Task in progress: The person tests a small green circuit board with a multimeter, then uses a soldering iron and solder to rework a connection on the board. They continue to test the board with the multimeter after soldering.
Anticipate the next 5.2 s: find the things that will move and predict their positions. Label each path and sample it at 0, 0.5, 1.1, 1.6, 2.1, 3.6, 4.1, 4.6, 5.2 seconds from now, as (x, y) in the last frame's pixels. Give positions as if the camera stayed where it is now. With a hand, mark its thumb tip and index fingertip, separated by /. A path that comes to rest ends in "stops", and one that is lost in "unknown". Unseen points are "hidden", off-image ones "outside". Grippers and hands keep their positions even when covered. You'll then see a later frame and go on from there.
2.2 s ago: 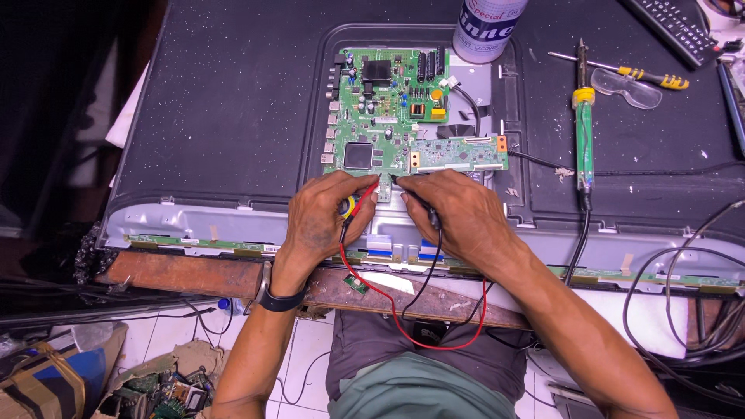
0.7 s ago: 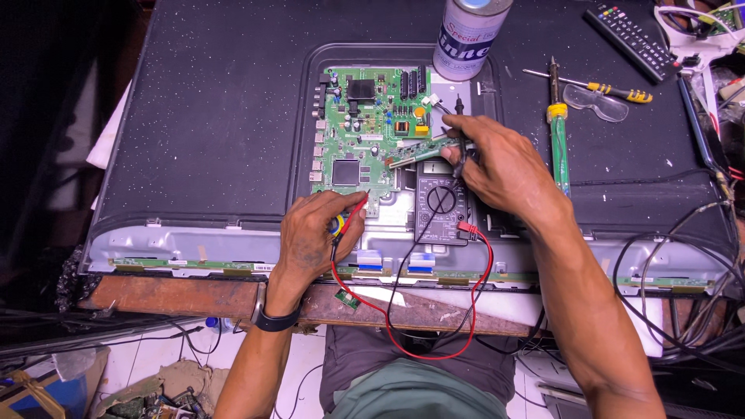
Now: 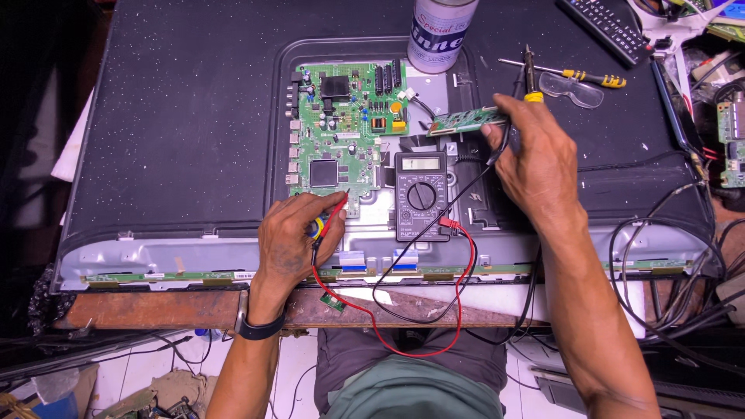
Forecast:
small green circuit board: (469, 121) (451, 137) stops
black multimeter probe: (514, 105) (488, 131) (378, 218) (371, 217) stops
right hand: (486, 128)/(494, 99) (476, 149)/(474, 129) (376, 225)/(366, 208) (371, 228)/(360, 210) (374, 226)/(359, 209) (373, 229)/(360, 213) stops

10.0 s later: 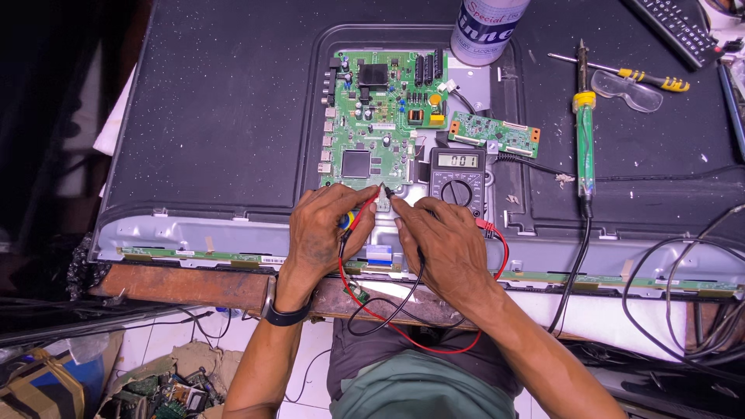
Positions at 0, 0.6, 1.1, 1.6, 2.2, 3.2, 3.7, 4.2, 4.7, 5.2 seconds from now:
red multimeter probe: (364, 209) (357, 204) (348, 203) (354, 205) (355, 204) (336, 205) (304, 218) (303, 212) stops
black multimeter probe: (399, 208) (404, 211) (408, 213) (409, 209) (408, 208) (409, 207) (430, 221) (417, 227) (376, 216) (361, 210)
blue and yellow solder spool: (347, 219) (338, 217) (330, 215) (337, 217) (337, 216) (317, 217) (286, 238) (289, 228) stops
left hand: (372, 207)/(379, 194) (364, 203)/(371, 185) (354, 200)/(359, 184) (363, 204)/(369, 189) (362, 201)/(368, 184) (337, 205)/(333, 197) (301, 231)/(303, 223) (300, 213)/(302, 205) (305, 212)/(307, 201) (307, 212)/(309, 201)
right hand: (405, 222)/(394, 206) (407, 227)/(398, 209) (410, 230)/(402, 211) (413, 223)/(401, 208) (414, 223)/(401, 206) (415, 222)/(401, 206) (434, 230)/(418, 217) (420, 238)/(406, 228) (379, 222)/(365, 214) (362, 213)/(350, 205)

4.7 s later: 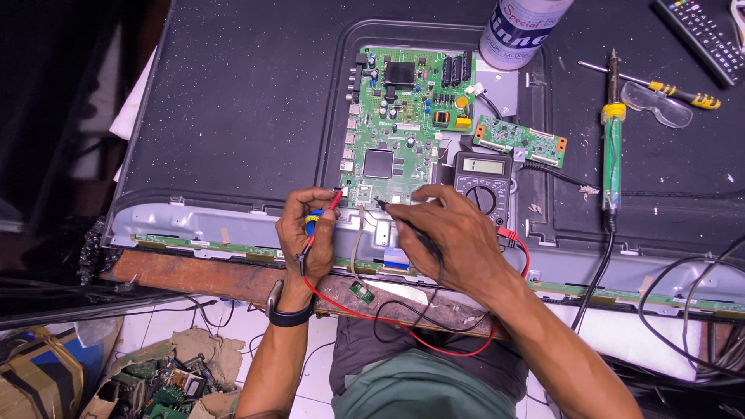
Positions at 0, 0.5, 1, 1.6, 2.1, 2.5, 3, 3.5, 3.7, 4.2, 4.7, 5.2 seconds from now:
red multimeter probe: (329, 211) (329, 211) (333, 210) (341, 204) (341, 205) (341, 204) (339, 206) (339, 207) (340, 205) (362, 214) (450, 186) (446, 172)
black multimeter probe: (402, 219) (387, 212) (423, 212) (446, 200) (437, 195) (436, 180) (430, 186) (432, 200) (431, 202) (542, 180) (558, 190) hidden
blue and yellow solder spool: (314, 222) (313, 222) (316, 221) (323, 218) (326, 216) (324, 215) (324, 215) (325, 216) (324, 216) (347, 221) (423, 196) (426, 187)
left hand: (328, 210)/(329, 199) (330, 210)/(331, 199) (333, 211)/(335, 200) (340, 208)/(341, 198) (342, 206)/(342, 196) (343, 205)/(343, 195) (342, 204)/(344, 194) (343, 205)/(345, 195) (345, 204)/(345, 192) (374, 208)/(374, 194) (434, 184)/(454, 165) (440, 181)/(467, 156)
right hand: (405, 225)/(390, 216) (388, 215)/(375, 207) (424, 216)/(413, 210) (453, 216)/(440, 200) (446, 210)/(431, 193) (443, 206)/(429, 186) (441, 201)/(426, 188) (440, 212)/(428, 201) (440, 214)/(427, 203) (545, 204)/(530, 184) (572, 219)/(548, 182) (530, 155)/(532, 130)

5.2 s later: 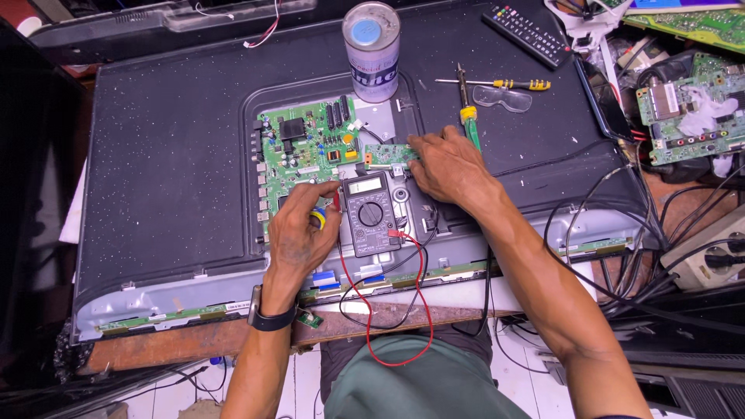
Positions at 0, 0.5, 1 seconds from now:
small green circuit board: (396, 156) (393, 141) (392, 191)
blue and yellow solder spool: (317, 218) (320, 217) (341, 208)
left hand: (328, 209)/(340, 185) (345, 204)/(336, 172) (366, 194)/(365, 182)
right hand: (415, 164)/(413, 143) (416, 151)/(411, 141) (442, 184)/(443, 161)

